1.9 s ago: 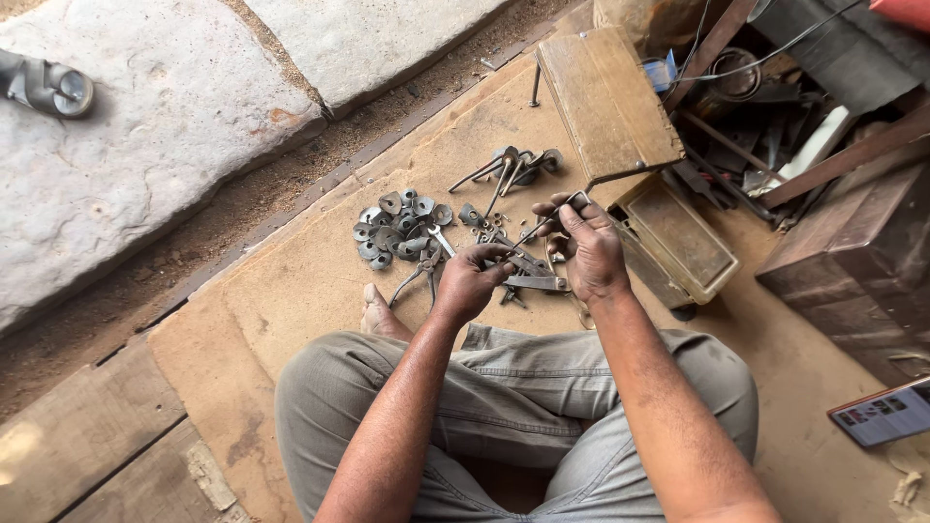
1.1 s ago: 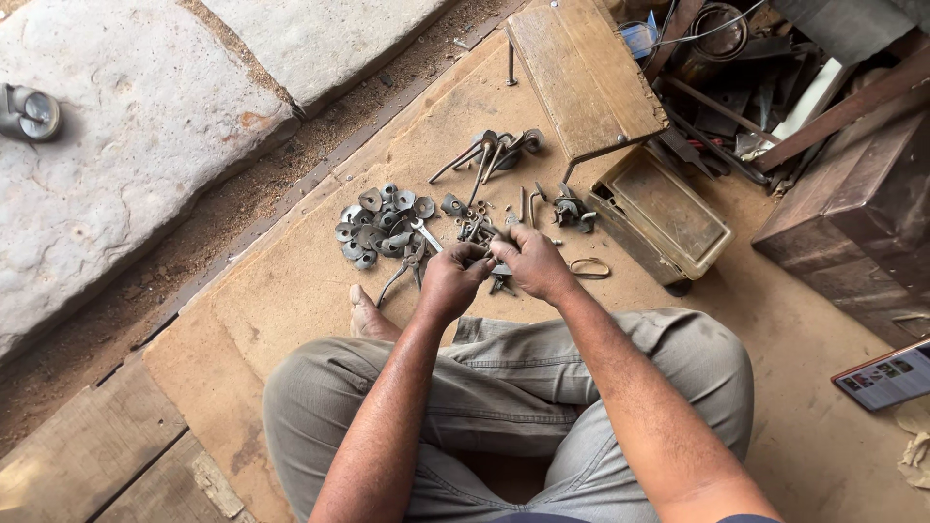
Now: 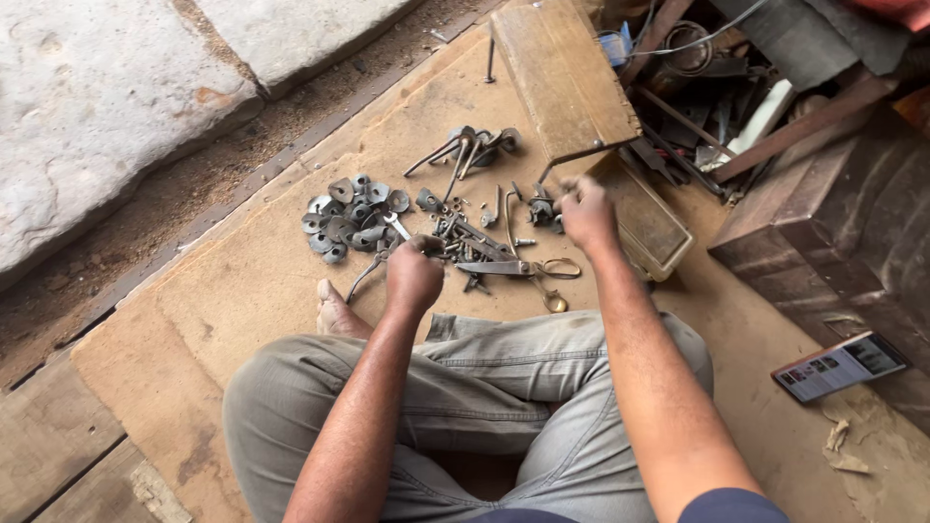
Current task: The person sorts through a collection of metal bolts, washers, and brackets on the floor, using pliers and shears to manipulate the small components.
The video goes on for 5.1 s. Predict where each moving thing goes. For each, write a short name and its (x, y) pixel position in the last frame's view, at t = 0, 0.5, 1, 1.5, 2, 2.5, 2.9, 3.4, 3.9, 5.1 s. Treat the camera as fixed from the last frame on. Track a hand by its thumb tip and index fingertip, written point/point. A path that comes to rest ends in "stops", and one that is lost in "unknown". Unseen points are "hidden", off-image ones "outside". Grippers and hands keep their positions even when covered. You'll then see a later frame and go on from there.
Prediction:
large metal shears with brass handles: (523, 267) (523, 267) (526, 277) (513, 281) (502, 258) (473, 270) (457, 280) (460, 273) stops
thin L-shaped metal rod: (561, 193) (608, 198) (628, 221) stops
small grey metal washer piece: (433, 243) (432, 243) (422, 230) (420, 223) (419, 226) (426, 219) (442, 230) stops
left hand: (435, 261)/(438, 245) (432, 253)/(427, 232) (423, 240)/(418, 221) (417, 232)/(414, 219) (418, 228)/(415, 228) (414, 225)/(421, 222) (434, 231)/(439, 236) (442, 238)/(444, 245) (437, 236)/(438, 242) (440, 232)/(446, 248)
right hand: (570, 202)/(563, 191) (603, 203)/(603, 198) (560, 290)/(557, 273) (543, 313)/(558, 283) (485, 307)/(490, 282) (465, 293)/(471, 304) (461, 295)/(454, 315) (460, 293)/(459, 313) (456, 307)/(466, 315) (451, 306)/(465, 315)

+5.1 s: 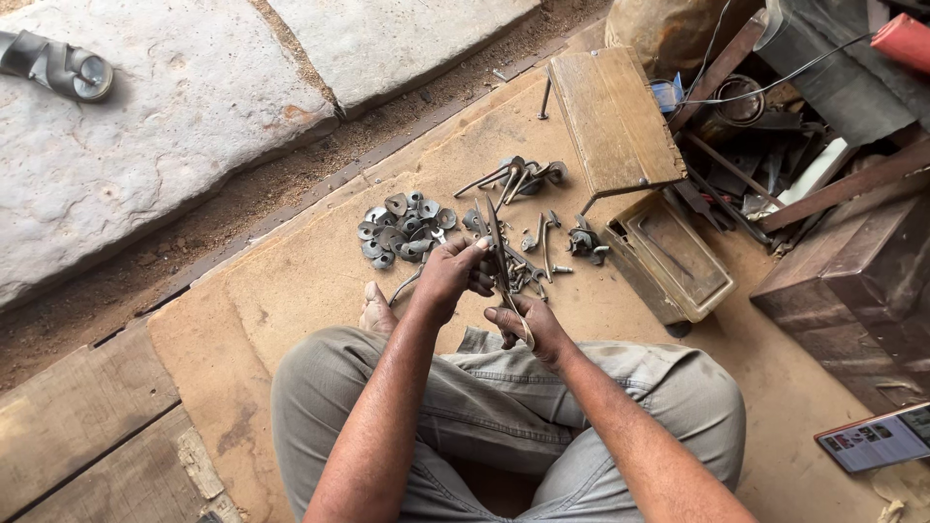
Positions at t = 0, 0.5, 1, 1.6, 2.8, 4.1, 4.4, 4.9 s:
right hand: (487, 311)/(498, 323) (504, 301)/(495, 327) (508, 296)/(498, 322) (494, 314)/(505, 323) (501, 318)/(510, 324) (504, 317)/(506, 322) (498, 308)/(504, 315) (492, 308)/(501, 321)

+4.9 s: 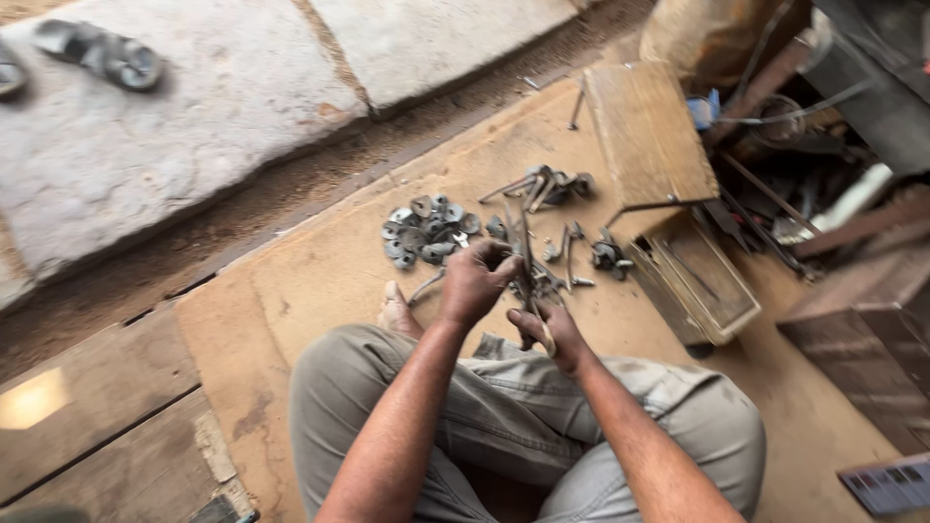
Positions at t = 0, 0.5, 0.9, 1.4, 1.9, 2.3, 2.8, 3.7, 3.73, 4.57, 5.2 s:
large metal shears with brass handles: (526, 278) (528, 281) (520, 278) (525, 273) (523, 280) (516, 277) (517, 278) (509, 284) (508, 284) (499, 267) (471, 275)
small grey metal washer piece: (516, 257) (517, 262) (506, 253) (512, 256) (515, 261) (504, 255) (506, 257) (496, 262) (496, 261) (482, 249) (457, 251)
left hand: (517, 260)/(512, 253) (517, 273)/(513, 260) (505, 265)/(502, 244) (512, 260)/(507, 248) (510, 272)/(509, 264) (504, 267)/(506, 254) (506, 264)/(504, 255) (498, 269)/(494, 260) (497, 269)/(494, 260) (482, 257)/(481, 251) (456, 257)/(460, 250)
right hand: (513, 313)/(520, 327) (517, 309)/(518, 328) (512, 317)/(521, 329) (509, 312)/(522, 325) (515, 310)/(515, 327) (506, 317)/(517, 329) (504, 316)/(519, 330) (504, 322)/(516, 332) (504, 323)/(515, 333) (494, 301)/(503, 317) (474, 316)/(487, 326)

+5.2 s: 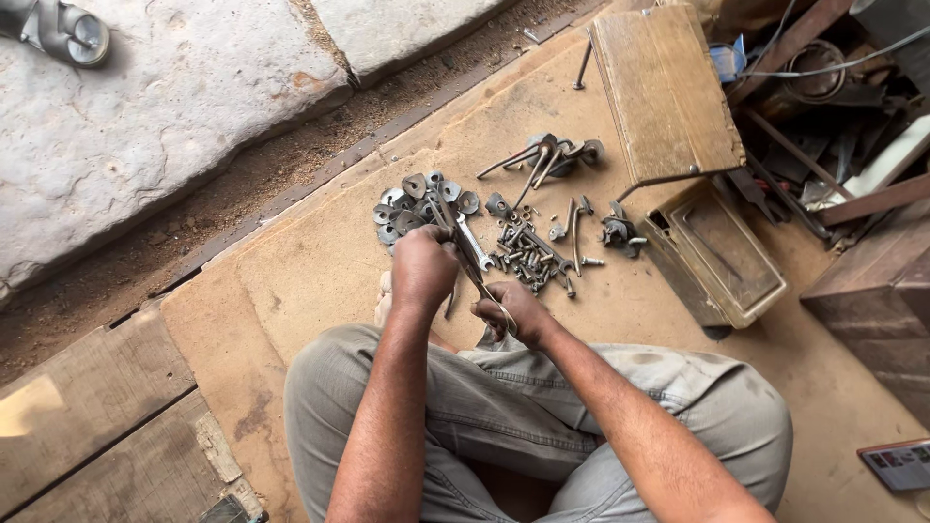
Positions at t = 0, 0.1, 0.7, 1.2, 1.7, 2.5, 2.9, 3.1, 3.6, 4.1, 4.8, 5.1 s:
large metal shears with brass handles: (466, 263) (468, 264) (593, 219) (609, 221) (629, 220) (597, 238) (597, 230) (606, 219) (697, 199) (698, 195) (688, 202) (656, 210)
round grey metal washer piece: hidden hidden hidden hidden hidden hidden hidden hidden hidden hidden (591, 224) (599, 204)
bent grey metal bracket: (498, 206) (498, 206) (498, 206) (498, 206) (498, 206) (495, 208) (456, 192) (471, 199) stops
left hand: (448, 246)/(452, 238) (445, 244)/(451, 236) (465, 253)/(457, 248) (476, 268)/(480, 263) (472, 269)/(470, 266) (493, 251)/(521, 224) (492, 224)/(486, 188) (472, 220)/(454, 188) (580, 259)/(577, 238) (615, 240)/(613, 220) (599, 226)/(597, 225) (577, 210)/(580, 210)
right hand: (470, 307)/(485, 317) (469, 308)/(486, 319) (581, 273)/(607, 286) (603, 269)/(625, 285) (618, 268)/(637, 281) (597, 283)/(622, 287) (597, 277)/(626, 287) (603, 268)/(634, 278) (676, 253)/(705, 262) (677, 245)/(704, 257) (667, 247)/(694, 259) (638, 250)/(650, 261)

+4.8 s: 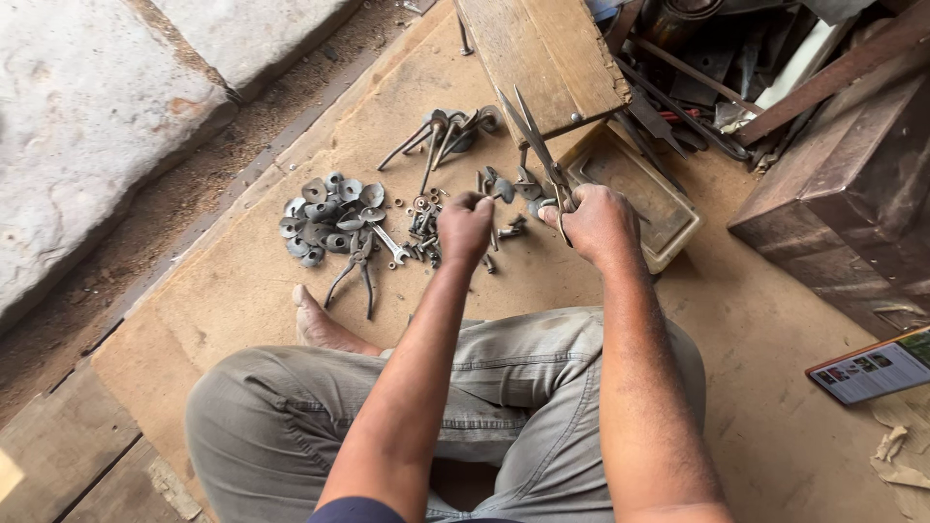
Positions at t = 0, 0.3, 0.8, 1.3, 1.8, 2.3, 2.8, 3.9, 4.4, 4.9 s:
large metal shears with brass handles: (548, 163) (517, 178) (462, 236) (401, 287) (390, 286) stops
round grey metal washer piece: (478, 200) (461, 183) (343, 245) (354, 254) (358, 255) (365, 256) (375, 258) (366, 260) (378, 267) (364, 261)
left hand: (486, 201)/(487, 200) (438, 193)/(445, 193) (328, 256)/(326, 250) (345, 265)/(353, 244) (351, 265)/(358, 251) (341, 251)/(356, 257) (365, 253)/(371, 261) (356, 254)/(363, 260) (370, 263)/(375, 271) (357, 256)/(361, 266)
right hand: (536, 214)/(569, 220) (505, 223)/(528, 230) (460, 281)/(488, 280) (404, 318)/(412, 336) (391, 325)/(400, 341) (392, 324)/(411, 329) (388, 325)/(398, 338) (389, 334)/(407, 341) (398, 320)/(405, 340) (392, 334)/(413, 338)

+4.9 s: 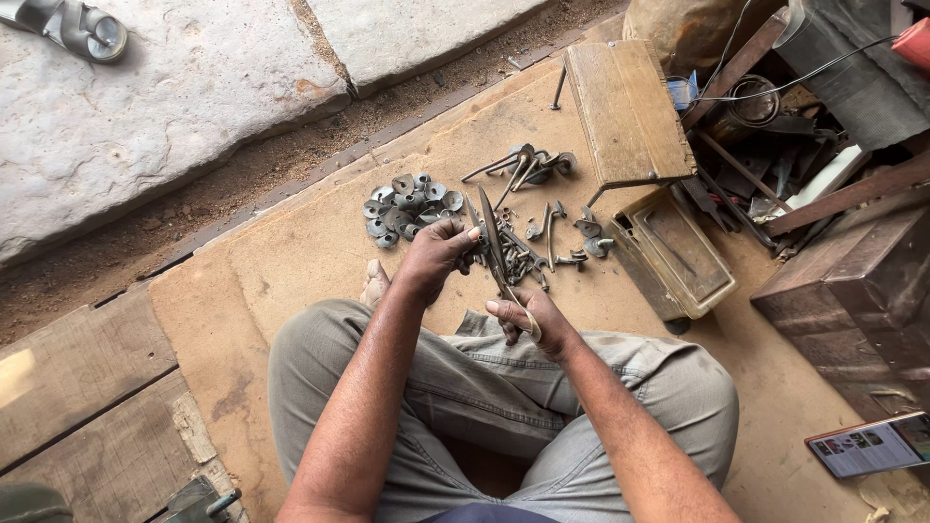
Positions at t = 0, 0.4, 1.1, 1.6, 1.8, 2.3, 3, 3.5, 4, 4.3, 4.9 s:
round grey metal washer piece: (481, 237) (488, 247) (488, 239) (495, 240) (500, 243) (494, 235) stops
left hand: (478, 231)/(475, 241) (484, 242)/(482, 248) (484, 232)/(487, 243) (490, 238)/(489, 249) (490, 239)/(492, 247) (493, 229)/(488, 241) (488, 235)/(486, 247) (482, 232)/(477, 246) (481, 222)/(486, 242) stops
right hand: (490, 305)/(502, 315) (496, 295)/(503, 314) (489, 296)/(498, 308) (507, 291)/(499, 313) (510, 289)/(504, 310) (506, 300)/(514, 308) (496, 291)/(497, 308) (497, 300)/(506, 312) (490, 294)/(500, 305) (494, 291)/(497, 306) (500, 301)/(507, 310)

